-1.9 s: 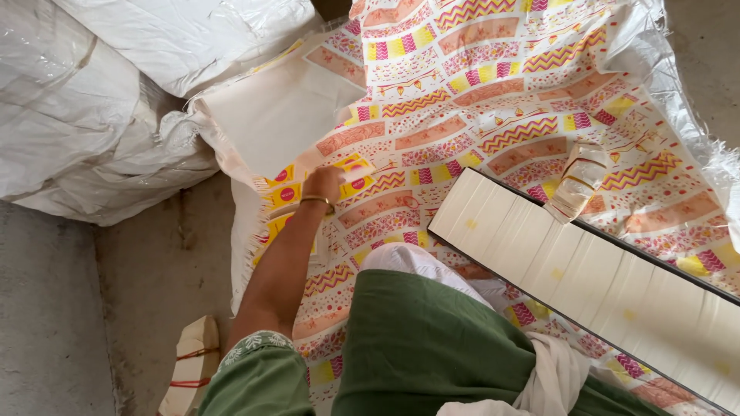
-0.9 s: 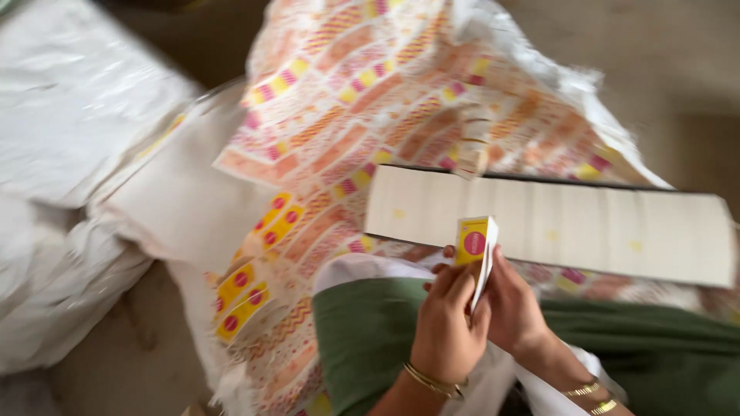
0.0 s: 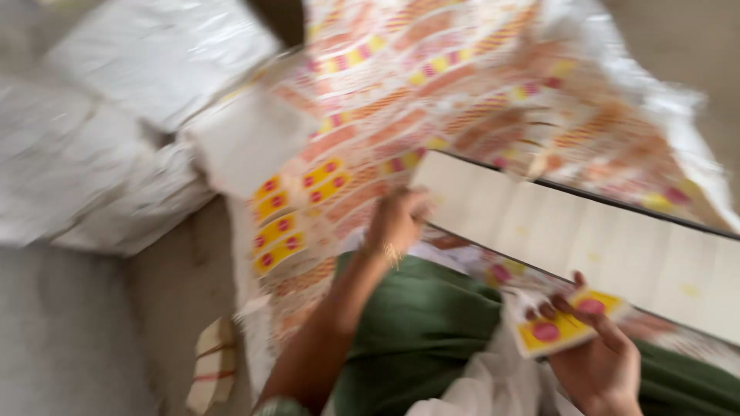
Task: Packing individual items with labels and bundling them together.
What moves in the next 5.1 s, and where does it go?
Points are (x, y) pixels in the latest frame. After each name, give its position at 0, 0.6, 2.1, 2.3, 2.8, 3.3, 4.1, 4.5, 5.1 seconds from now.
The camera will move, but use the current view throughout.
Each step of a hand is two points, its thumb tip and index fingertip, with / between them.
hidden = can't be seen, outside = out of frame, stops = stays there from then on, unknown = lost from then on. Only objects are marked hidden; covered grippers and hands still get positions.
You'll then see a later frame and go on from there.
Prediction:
stack of yellow and pink labels: (569, 324) (509, 295) (571, 293) (552, 287) (347, 251) (346, 244) (677, 211) outside outside
stack of yellow and pink labels: (325, 180) (324, 170) (552, 276) hidden hidden hidden hidden hidden hidden
left hand: (431, 207)/(426, 190) (328, 196)/(320, 157) (555, 268)/(547, 252) (538, 247)/(522, 198) (325, 248)/(319, 229) (304, 251)/(315, 228) (652, 183)/(671, 182) outside outside
right hand: (588, 314)/(573, 276) (509, 282)/(505, 256) (599, 267)/(560, 249) (556, 268)/(534, 247) (375, 256)/(369, 243) (369, 249)/(363, 234) (696, 205)/(705, 193) outside outside

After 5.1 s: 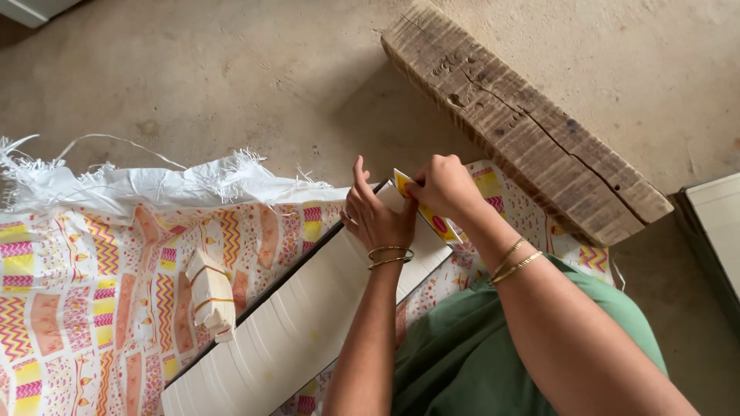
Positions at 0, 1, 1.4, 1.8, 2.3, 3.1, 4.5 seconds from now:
stack of yellow and pink labels: (425, 208) (425, 196) (426, 193) (422, 192) (433, 205) (431, 198) (437, 196)
right hand: (409, 188)/(413, 182) (445, 214)/(444, 208) (457, 221)/(458, 215) (454, 223)/(457, 218) (412, 177)/(414, 169) (434, 191)/(459, 187) (447, 198)/(458, 197)

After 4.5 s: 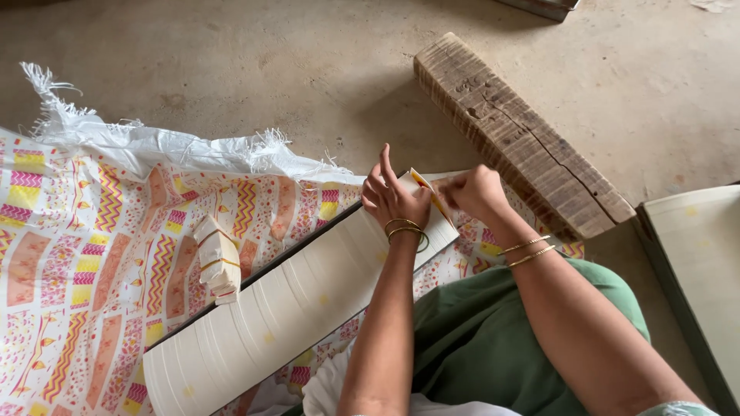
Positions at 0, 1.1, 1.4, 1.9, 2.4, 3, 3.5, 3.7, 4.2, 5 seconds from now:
rubber-banded bundle of red and white labels: (217, 259) (217, 259) (217, 259) (217, 259) (217, 259) (229, 228) (327, 266) (378, 280) (292, 393) outside
left hand: (423, 189)/(383, 147) (424, 180)/(382, 145) (414, 186)/(376, 142) (416, 186)/(382, 141) (421, 184)/(388, 140) (272, 235)/(229, 212) (296, 267)/(332, 251) (347, 270)/(354, 246) (284, 389)/(269, 357) outside
right hand: (443, 199)/(451, 200) (417, 181)/(423, 179) (428, 194)/(436, 193) (438, 199)/(443, 198) (444, 206)/(454, 204) (430, 202)/(445, 206) (372, 211)/(348, 222) (359, 250)/(350, 247) (339, 412)/(326, 346) (340, 396)/(327, 388)

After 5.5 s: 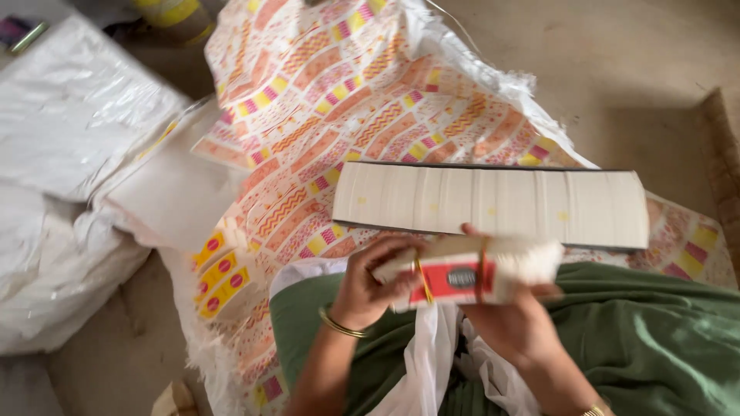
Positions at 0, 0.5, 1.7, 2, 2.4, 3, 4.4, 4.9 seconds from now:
rubber-banded bundle of red and white labels: (468, 273) (462, 340) (488, 385) (491, 370) (502, 323) (446, 299) (331, 154) (348, 103)
left hand: (415, 264)/(411, 234) (433, 237)/(434, 225) (490, 326)/(498, 320) (500, 321)/(502, 314) (482, 350)/(496, 341) (444, 281)/(453, 259) (326, 138)/(308, 117) (354, 119)/(342, 90)
right hand: (537, 268)/(462, 235) (490, 308)/(454, 319) (505, 352)/(491, 336) (506, 347)/(485, 333) (524, 284)/(488, 290) (507, 258)/(484, 256) unknown

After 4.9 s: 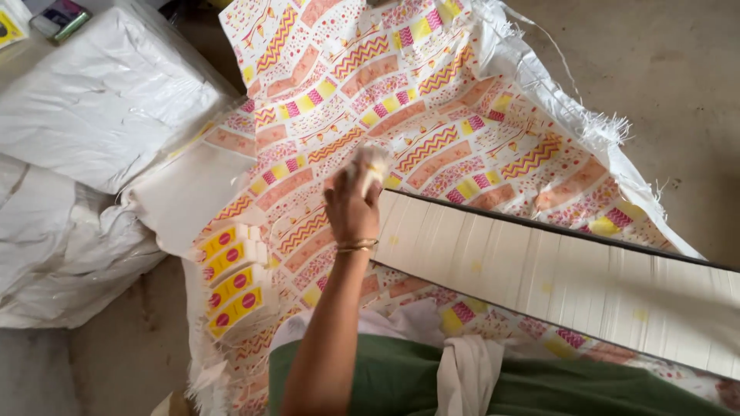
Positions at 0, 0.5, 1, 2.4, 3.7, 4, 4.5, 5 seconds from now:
rubber-banded bundle of red and white labels: (370, 176) (406, 220) (436, 209) (704, 335) outside outside outside outside
left hand: (377, 186)/(366, 155) (412, 212)/(407, 182) (443, 229)/(441, 190) (671, 374)/(702, 341) outside outside outside outside

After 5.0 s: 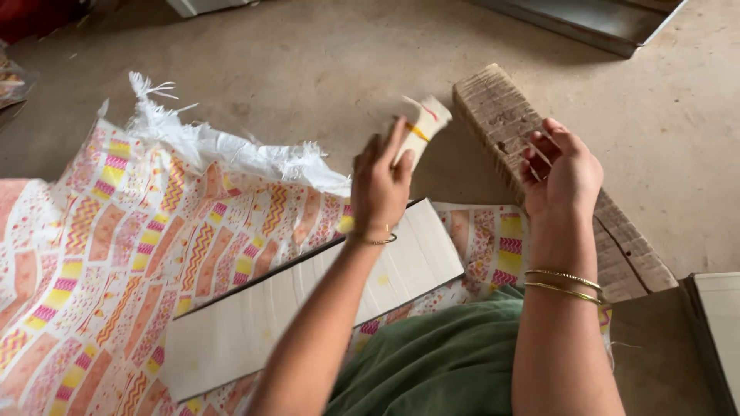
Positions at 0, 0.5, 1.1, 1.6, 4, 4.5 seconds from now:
rubber-banded bundle of red and white labels: (416, 136) (449, 230) (445, 239) (322, 204) stops
long metal tray filled with paper labels: (312, 300) (312, 300) (312, 300) (312, 300) outside outside
left hand: (409, 150)/(402, 114) (448, 247)/(460, 216) (432, 257)/(431, 228) (421, 217)/(392, 177) (477, 122)/(439, 126) outside
right hand: (560, 127)/(545, 124) (569, 127)/(553, 120) (516, 124)/(504, 123) (447, 168)/(448, 174) outside unknown

